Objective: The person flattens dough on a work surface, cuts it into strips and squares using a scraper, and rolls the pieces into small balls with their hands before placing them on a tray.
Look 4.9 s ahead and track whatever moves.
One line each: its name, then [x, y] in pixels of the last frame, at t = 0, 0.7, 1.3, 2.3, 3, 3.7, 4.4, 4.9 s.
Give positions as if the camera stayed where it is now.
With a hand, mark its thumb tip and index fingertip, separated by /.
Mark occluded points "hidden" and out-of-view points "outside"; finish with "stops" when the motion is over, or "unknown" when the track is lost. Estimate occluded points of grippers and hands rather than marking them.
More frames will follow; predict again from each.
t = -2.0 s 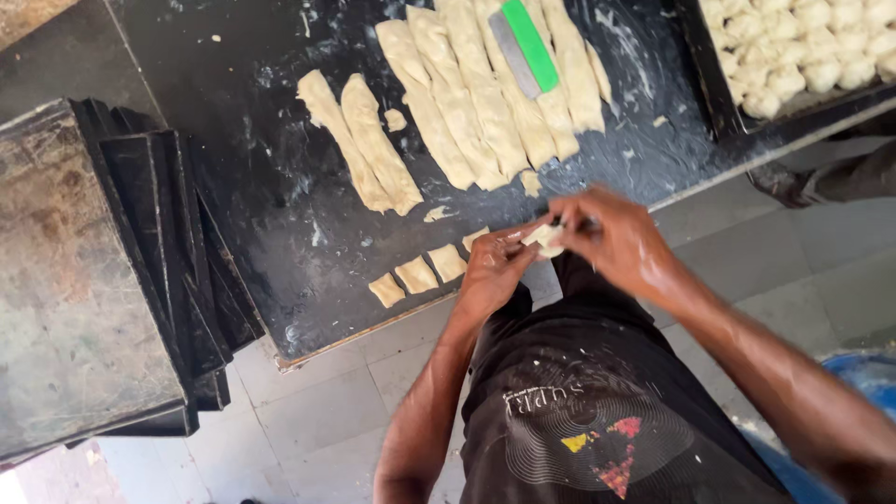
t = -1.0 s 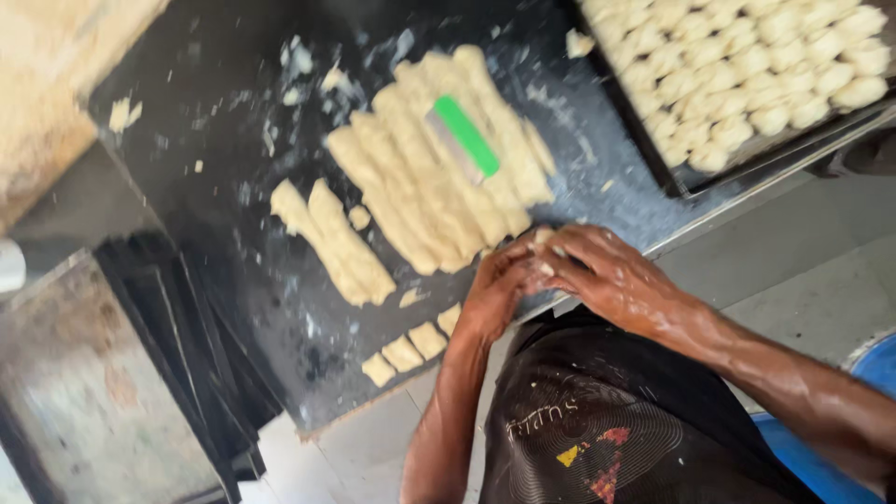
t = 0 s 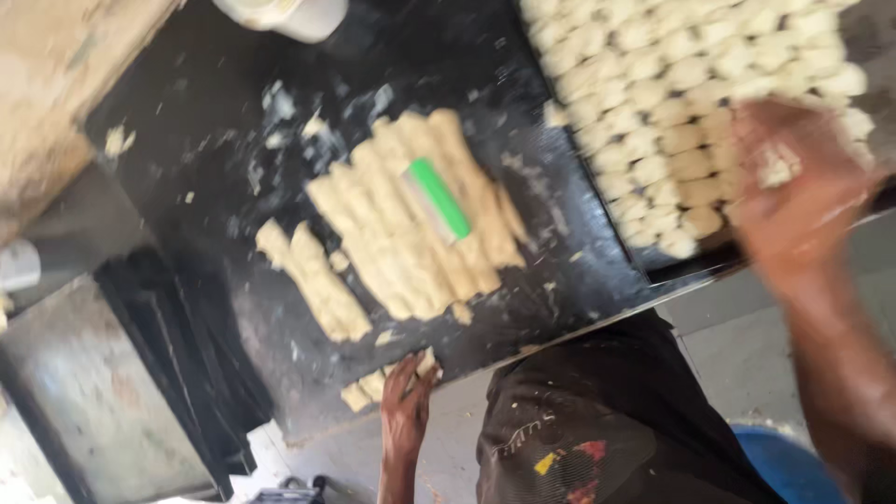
small dough piece: [426, 364] [444, 358] [454, 362] [734, 208] hidden hidden hidden hidden
small dough piece: [392, 374] [392, 374] [392, 374] [392, 374] [405, 362] [411, 355] [435, 378] [513, 328]
left hand: [428, 385]/[435, 366] [440, 360]/[449, 338] [468, 357]/[480, 328] [616, 273]/[637, 243] [410, 372]/[411, 355] [416, 351]/[420, 330] [447, 362]/[455, 333] [520, 320]/[534, 299]
right hand: [739, 150]/[738, 141] [548, 311]/[519, 285] [482, 385]/[456, 370] [758, 223]/[743, 212] [571, 185]/[554, 180] [468, 331]/[460, 321] [468, 381]/[437, 375] [528, 351]/[517, 322]

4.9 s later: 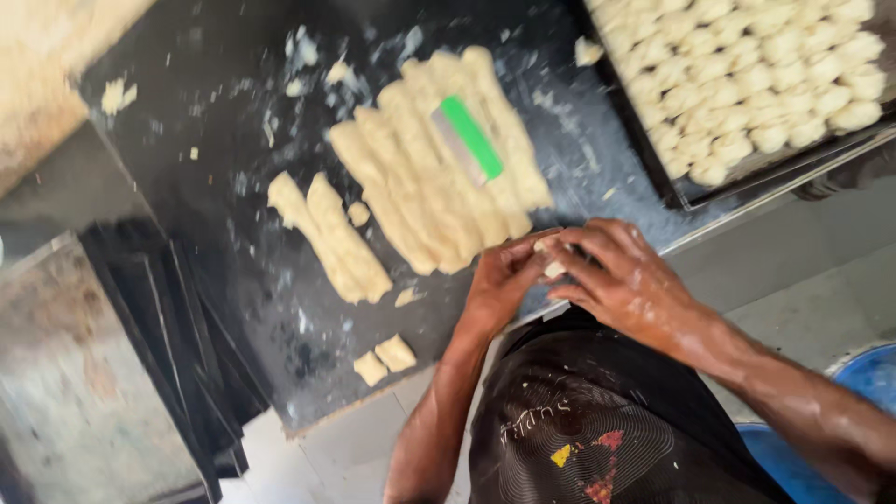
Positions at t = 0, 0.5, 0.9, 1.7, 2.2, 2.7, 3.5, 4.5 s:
small dough piece: [550, 260] outside hidden hidden hidden hidden hidden hidden
small dough piece: [395, 353] [395, 353] [431, 338] [392, 318] [446, 312] [466, 308] [599, 237] hidden
left hand: [549, 262]/[562, 240] [590, 153]/[602, 127] [429, 311]/[421, 287] [357, 325]/[382, 305] [449, 328]/[439, 291] [471, 330]/[464, 307] [587, 245]/[603, 226] [381, 387]/[376, 366]
right hand: [564, 288]/[553, 256] outside outside [392, 201]/[380, 199] [447, 319]/[433, 293] [484, 318]/[466, 288] [614, 272]/[601, 244] [765, 83]/[787, 58]

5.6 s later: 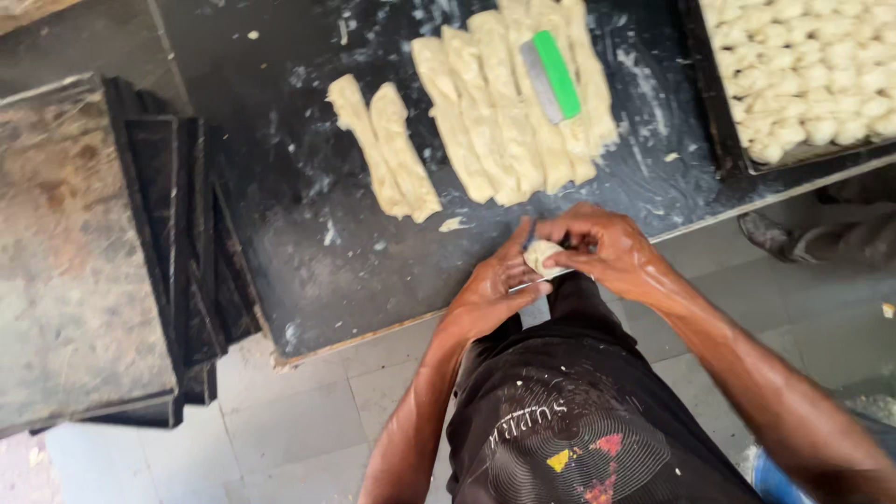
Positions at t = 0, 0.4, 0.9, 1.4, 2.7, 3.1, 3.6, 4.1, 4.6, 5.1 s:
small dough piece: [545, 258] [539, 249] [617, 217] outside hidden hidden hidden hidden hidden hidden
long dough strip: [449, 122] [449, 122] [449, 122] [449, 122] [444, 130] [524, 242] [505, 275] [540, 280] [486, 295] [513, 280]
left hand: [538, 281]/[536, 232] [525, 261]/[540, 238] [596, 217]/[616, 206] [726, 139]/[749, 117] [426, 268]/[401, 236] [472, 263]/[471, 218] [586, 277]/[560, 220] [496, 306]/[473, 276] [427, 339]/[410, 299] [417, 335]/[398, 295]
right hand: [546, 257]/[543, 229] [553, 264]/[545, 234] [617, 252]/[614, 216] outside [428, 126]/[427, 76] [579, 259]/[541, 224] [591, 267]/[573, 239] [565, 334]/[587, 229] [450, 379]/[448, 290] [463, 250]/[459, 207]

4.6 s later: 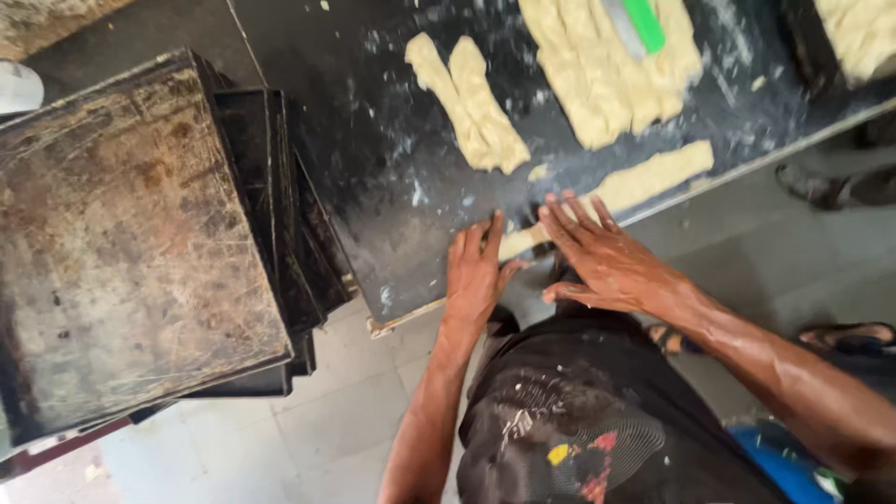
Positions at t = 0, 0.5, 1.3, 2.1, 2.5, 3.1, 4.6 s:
green-handled dough scraper: [636, 20] [636, 20] [475, 191] [614, 142] [676, 109] [751, 78] outside
long dough strip: [595, 204] [615, 196] [589, 192] hidden hidden hidden hidden
small dough piece: hidden hidden hidden [488, 262] [516, 253] [530, 255] [632, 154]
left hand: [520, 267]/[507, 224] [504, 269]/[488, 226] [489, 277]/[456, 249] [496, 272]/[483, 253] [517, 263]/[513, 243] [532, 256]/[526, 240] [628, 180]/[619, 148]
right hand: [546, 305]/[544, 214] [559, 172]/[552, 133] [482, 215]/[478, 183] [604, 162]/[612, 126] [667, 135]/[682, 97] [733, 94]/[760, 56] [646, 155]/[641, 131]

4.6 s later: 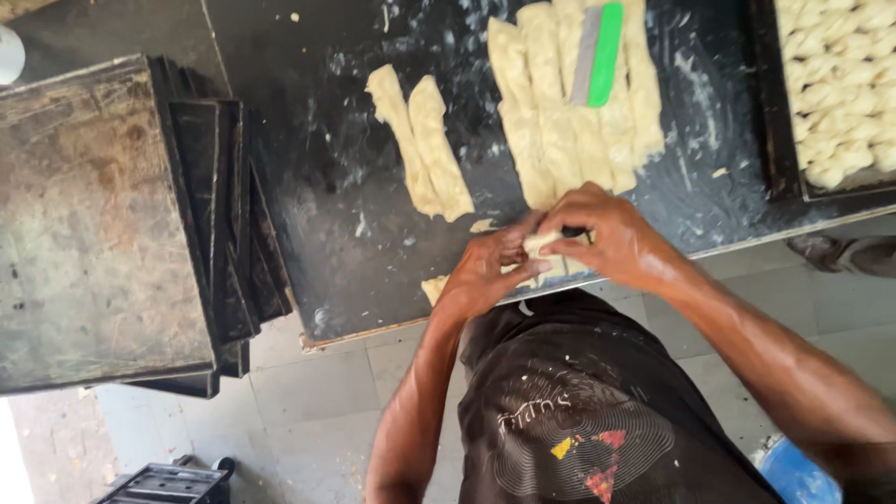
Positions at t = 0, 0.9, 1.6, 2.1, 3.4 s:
small dough piece: [540, 245] [567, 290] outside hidden hidden
small dough piece: [631, 240] [631, 240] [631, 240] [631, 240] [621, 185]
left hand: [537, 266]/[537, 232] [516, 239]/[510, 221] [770, 195]/[794, 156] [584, 246]/[584, 217] [622, 188]/[625, 170]
right hand: [547, 253]/[545, 230] [576, 287]/[564, 278] outside [865, 210]/[868, 195] [645, 266]/[631, 236]

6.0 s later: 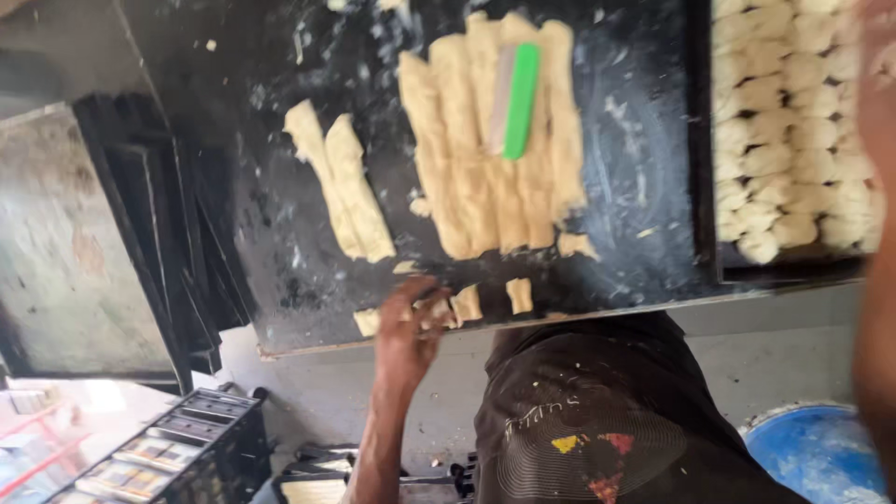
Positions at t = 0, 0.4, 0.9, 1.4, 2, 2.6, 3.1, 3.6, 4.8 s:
small dough piece: [437, 308] [438, 259] [432, 227] [468, 292] [500, 307] [646, 230] hidden hidden hidden
small dough piece: [417, 320] [417, 320] [417, 320] [417, 320] [417, 320] [417, 320] [420, 308] [423, 297] [445, 343]
left hand: [445, 314]/[443, 292] [410, 273]/[422, 257] [433, 243]/[430, 221] [464, 308]/[471, 272] [483, 309]/[490, 282] [641, 231]/[669, 211] [505, 186]/[521, 172] [436, 316]/[443, 300] [457, 334]/[469, 306]
right hand: [734, 161]/[722, 137] [481, 293]/[463, 273] [530, 286]/[502, 270] [469, 312]/[459, 294] [509, 350]/[500, 342] [653, 258]/[659, 218] unknown

